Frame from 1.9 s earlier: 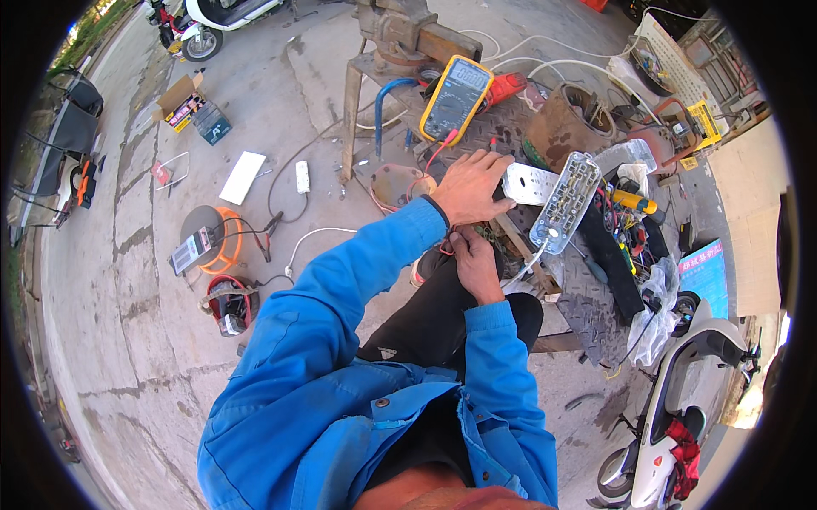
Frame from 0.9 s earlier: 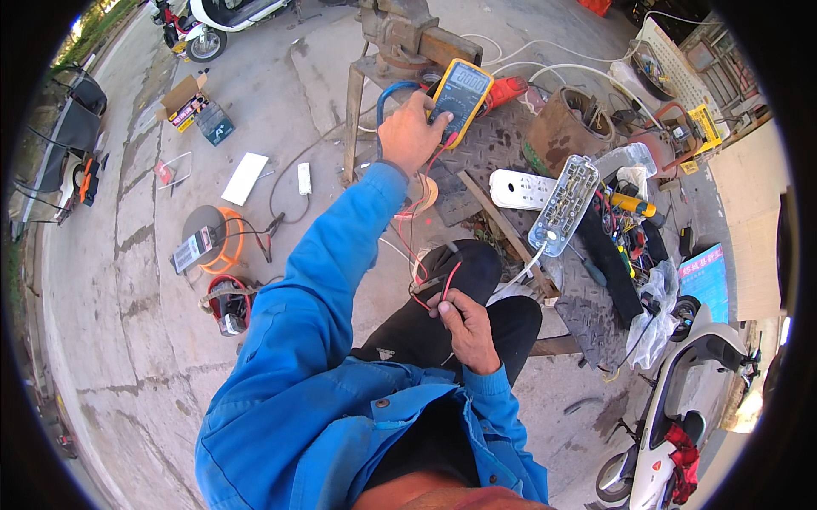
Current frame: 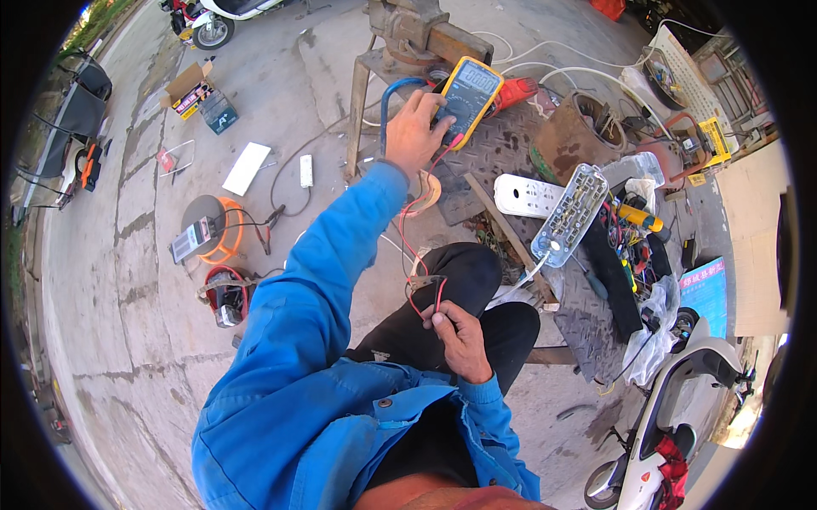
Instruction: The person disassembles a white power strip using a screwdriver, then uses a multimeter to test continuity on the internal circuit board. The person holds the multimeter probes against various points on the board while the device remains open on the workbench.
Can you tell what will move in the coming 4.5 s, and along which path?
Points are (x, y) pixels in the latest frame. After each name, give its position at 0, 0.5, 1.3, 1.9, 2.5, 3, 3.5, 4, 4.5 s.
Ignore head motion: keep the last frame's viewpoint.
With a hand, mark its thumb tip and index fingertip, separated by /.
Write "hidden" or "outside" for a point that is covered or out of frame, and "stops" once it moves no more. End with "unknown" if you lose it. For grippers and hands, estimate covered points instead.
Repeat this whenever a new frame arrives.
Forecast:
red-tipped multimeter probe: (414, 272) (419, 264) (433, 261) (446, 310) (370, 277) (500, 320) (507, 311) (512, 271) (524, 247)
gray and black multimeter probe: (428, 280) (429, 279) (447, 266) (482, 333) (613, 378) (567, 351) (566, 335) (579, 311) (569, 293)
left hand: (451, 122)/(441, 104) (443, 122)/(464, 111) (427, 267)/(441, 260) (440, 351)/(456, 334) (388, 308)/(395, 257) (498, 331)/(511, 309) (501, 323)/(517, 302) (504, 277)/(509, 265) (515, 253)/(518, 245)
right hand: (434, 315)/(426, 316) (434, 314)/(425, 315) (409, 342)/(411, 334) (472, 332)/(481, 310) (615, 386)/(612, 348) (562, 338)/(555, 318) (560, 322)/(551, 304) (573, 295)/(574, 290) (559, 277)/(560, 274)

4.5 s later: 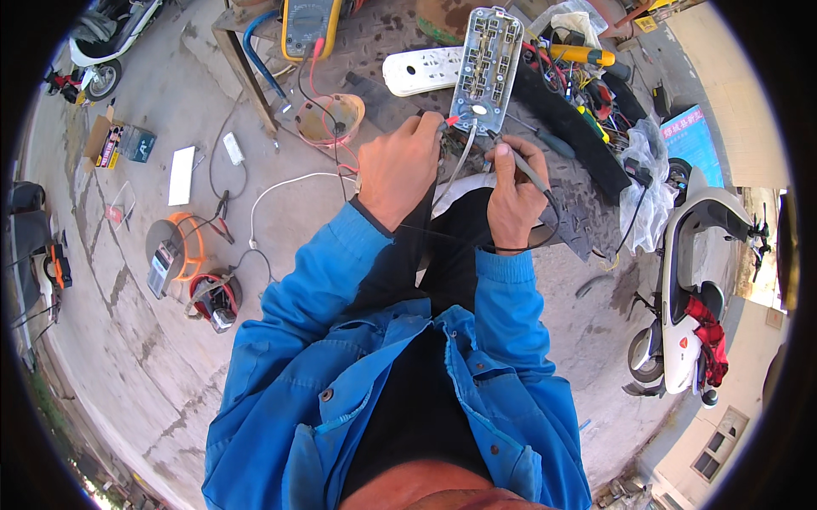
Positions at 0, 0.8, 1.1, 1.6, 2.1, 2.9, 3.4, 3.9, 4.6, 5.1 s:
red-tipped multimeter probe: (444, 126) (454, 119) (456, 118) (457, 118) (457, 117) (457, 118) (457, 119) (455, 127) (469, 137) (454, 133)
gray and black multimeter probe: (521, 162) (506, 149) (506, 149) (491, 152) (488, 153) (491, 149) (507, 149) (518, 166) (516, 164) (506, 162)
left hand: (435, 137)/(436, 127) (441, 131)/(445, 119) (439, 131)/(445, 119) (438, 131)/(446, 119) (438, 133)/(446, 119) (440, 133)/(444, 122) (438, 134)/(445, 122) (437, 139)/(444, 124) (455, 153)/(456, 137) (436, 154)/(440, 137)
right hand: (500, 147)/(502, 143) (485, 135)/(490, 128) (485, 134)/(490, 127) (474, 135)/(482, 124) (472, 135)/(479, 123) (475, 129)/(481, 116) (488, 131)/(497, 119) (500, 149)/(507, 141) (500, 149)/(507, 138) (489, 147)/(496, 135)

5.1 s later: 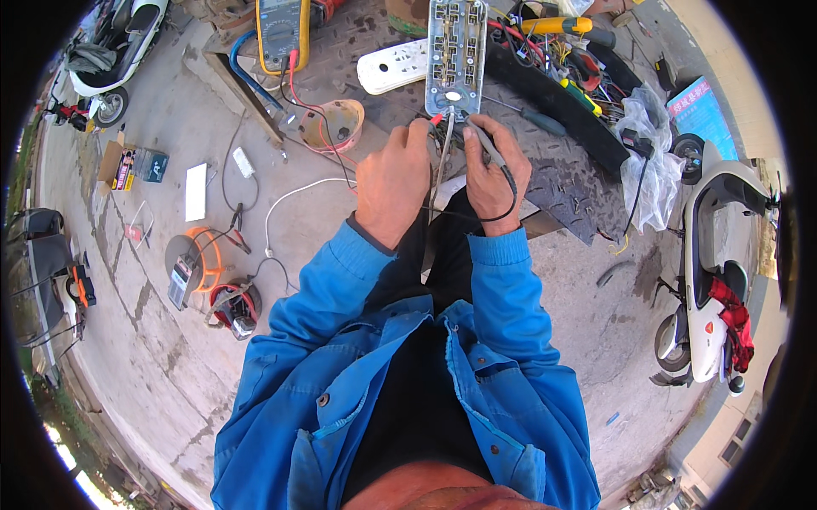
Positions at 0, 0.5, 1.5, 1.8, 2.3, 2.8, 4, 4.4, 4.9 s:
red-tipped multimeter probe: (433, 124) (448, 123) (456, 116) (455, 116) (454, 115) (430, 121) (428, 123) (427, 122) (421, 130)
gray and black multimeter probe: (489, 147) (501, 147) (501, 130) (497, 123) (503, 130) (502, 142) (508, 156) (493, 154) (482, 161)
left hand: (417, 147)/(419, 130) (433, 141)/(434, 125) (449, 144)/(445, 135) (449, 144)/(447, 135) (452, 142)/(448, 129) (424, 146)/(423, 130) (412, 148)/(416, 127) stops
right hand: (469, 133)/(475, 120) (480, 131)/(486, 121) (476, 115)/(481, 104) (471, 108)/(477, 98) (479, 118)/(486, 107) (477, 128)/(483, 119) (483, 139)/(489, 130) (473, 139)/(480, 128) (464, 146)/(471, 129)

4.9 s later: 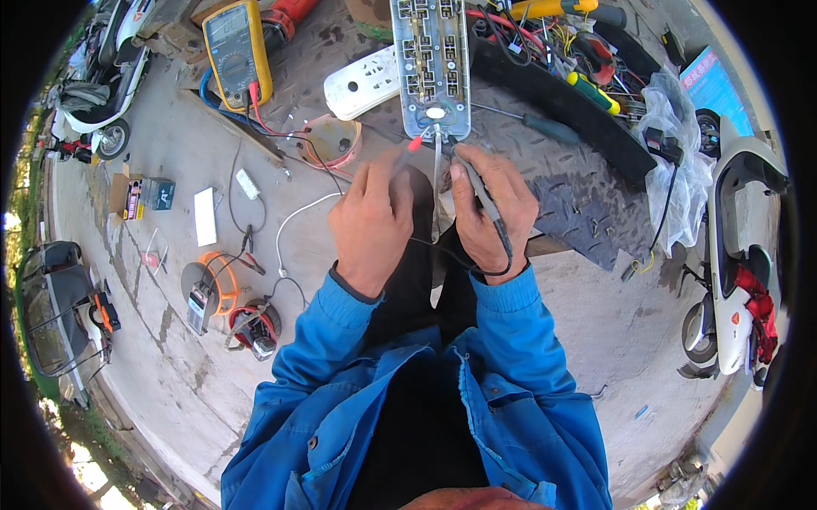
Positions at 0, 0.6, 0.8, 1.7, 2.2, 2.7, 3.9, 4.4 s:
red-tipped multimeter probe: (405, 156) (396, 132) (398, 130) (418, 131) (418, 118) stops
gray and black multimeter probe: (479, 189) (461, 195) (465, 193) (479, 181) (481, 176) (495, 163) (471, 132) (513, 139)
left hand: (402, 176)/(394, 154) (415, 138)/(404, 123) (416, 137)/(405, 124) (415, 146)/(407, 130) (405, 141)/(404, 124) stops
right hand: (456, 171)/(462, 151) (451, 172)/(456, 146) (452, 173)/(457, 146) (464, 165)/(468, 141) (466, 165)/(470, 142) (470, 151)/(478, 132) (447, 119)/(451, 100) (483, 122)/(488, 110)

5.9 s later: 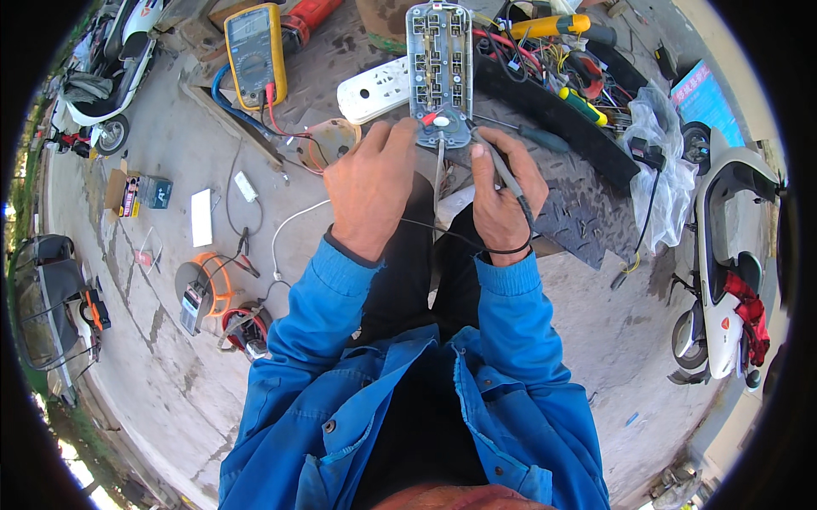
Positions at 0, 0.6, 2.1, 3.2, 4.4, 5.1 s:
red-tipped multimeter probe: (423, 124) (423, 122) (427, 123) (428, 122) (421, 126) (408, 138)
gray and black multimeter probe: (500, 167) (494, 157) (472, 137) (478, 129) (505, 158) (494, 162)
right hand: (478, 147)/(485, 133) (471, 138)/(478, 123) (449, 125)/(452, 110) (452, 120)/(455, 105) (479, 138)/(481, 129) (468, 143)/(471, 131)

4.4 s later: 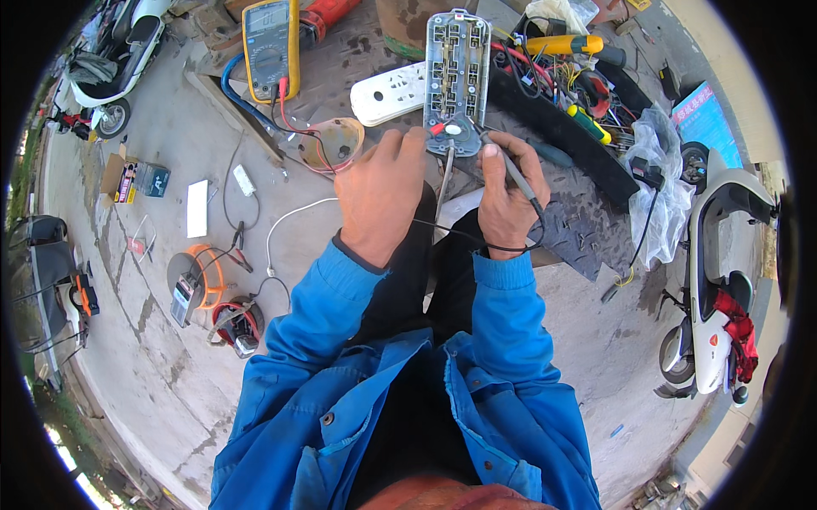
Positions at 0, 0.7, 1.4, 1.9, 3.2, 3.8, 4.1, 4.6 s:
red-tipped multimeter probe: (433, 133) (419, 144) (436, 154) (451, 159) (445, 156) (427, 157) (416, 163) (413, 148)
gray and black multimeter probe: (512, 170) (502, 173) (508, 180) (511, 170) (498, 176) (470, 178) (466, 180) (473, 176)
left hand: (416, 152)/(417, 135) (408, 160)/(409, 142) (419, 173)/(422, 155) (440, 176)/(441, 149) (432, 172)/(440, 146) (418, 172)/(430, 143) (415, 171)/(428, 143) (401, 163)/(403, 145)
right hand: (488, 148)/(490, 140) (478, 152)/(481, 141) (485, 163)/(485, 148) (485, 152)/(488, 141) (475, 154)/(479, 140) (460, 158)/(469, 136) stops

